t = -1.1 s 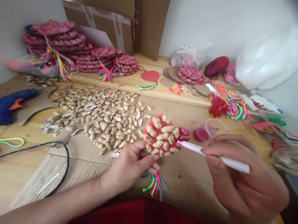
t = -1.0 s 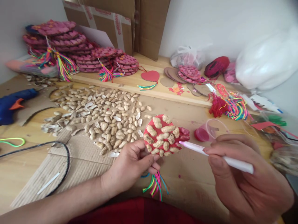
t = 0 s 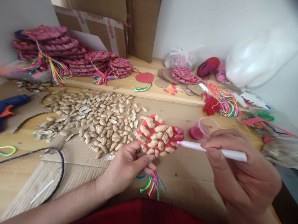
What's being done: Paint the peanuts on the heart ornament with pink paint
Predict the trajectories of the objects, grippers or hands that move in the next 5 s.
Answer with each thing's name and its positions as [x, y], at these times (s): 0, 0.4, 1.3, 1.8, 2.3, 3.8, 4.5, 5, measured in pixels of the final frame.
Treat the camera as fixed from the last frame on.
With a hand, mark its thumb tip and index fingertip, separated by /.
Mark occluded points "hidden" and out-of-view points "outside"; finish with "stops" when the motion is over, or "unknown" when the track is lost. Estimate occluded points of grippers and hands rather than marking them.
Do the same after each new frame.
white brush pen with pink tip: [212, 150] [217, 149] [219, 129] [216, 129] [255, 148] [217, 151] [225, 151] [228, 149]
right hand: [204, 151]/[204, 148] [209, 151]/[209, 147] [217, 125]/[217, 127] [213, 125]/[214, 125] [256, 148]/[253, 141] [211, 153]/[211, 149] [219, 152]/[220, 146] [220, 150]/[224, 146]

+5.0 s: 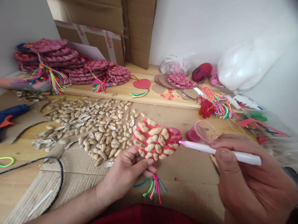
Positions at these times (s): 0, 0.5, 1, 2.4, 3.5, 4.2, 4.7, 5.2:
red heart ornament with peanuts: [156, 139] [155, 139] [153, 138] [152, 138] [145, 131] [146, 132] [150, 136] [153, 139]
white brush pen with pink tip: [220, 151] [216, 150] [217, 151] [213, 153] [215, 135] [261, 133] [295, 132] [254, 128]
left hand: [159, 159]/[153, 156] [156, 159]/[154, 157] [154, 158]/[151, 157] [155, 157]/[151, 155] [153, 156]/[147, 151] [154, 156]/[148, 150] [156, 160]/[150, 154] [157, 163]/[150, 158]
right hand: [213, 152]/[216, 148] [214, 152]/[215, 147] [215, 152]/[217, 149] [210, 154]/[213, 149] [191, 149]/[203, 152] unknown

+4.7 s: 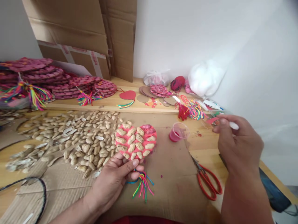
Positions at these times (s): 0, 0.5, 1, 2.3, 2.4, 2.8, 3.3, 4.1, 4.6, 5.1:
white brush pen with pink tip: [228, 123] [206, 124] [190, 131] [213, 133] [219, 134] [209, 134] [188, 129] [185, 131] [190, 130] [175, 151]
right hand: [221, 120]/[217, 116] [207, 125]/[204, 117] [188, 128]/[189, 128] [223, 130]/[220, 133] [227, 133]/[224, 135] [215, 130]/[211, 129] [186, 126]/[187, 129] [183, 127]/[185, 129] [188, 130]/[189, 126] [173, 153]/[170, 148]

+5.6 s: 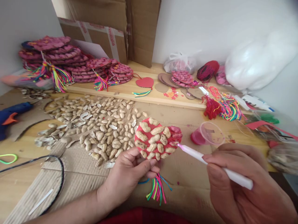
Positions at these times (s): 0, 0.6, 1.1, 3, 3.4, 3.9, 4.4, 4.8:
white brush pen with pink tip: [215, 165] [217, 165] [214, 163] hidden hidden hidden [212, 166] [207, 165]

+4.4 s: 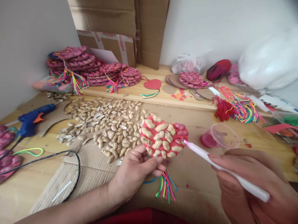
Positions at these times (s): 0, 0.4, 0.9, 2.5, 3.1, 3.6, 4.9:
white brush pen with pink tip: [225, 169] [219, 168] [219, 169] [279, 160] [240, 141] [233, 140] hidden
right hand: [219, 168]/[214, 156] [214, 167]/[208, 161] [213, 167]/[209, 162] [275, 158]/[269, 149] [237, 136]/[240, 138] [232, 135]/[234, 136] unknown

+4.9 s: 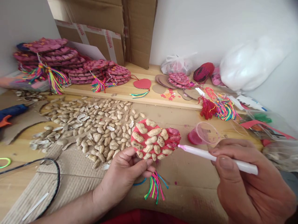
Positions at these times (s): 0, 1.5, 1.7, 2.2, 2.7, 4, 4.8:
white brush pen with pink tip: hidden [216, 155] [217, 154] [221, 157] [224, 157] [223, 158] [222, 158]

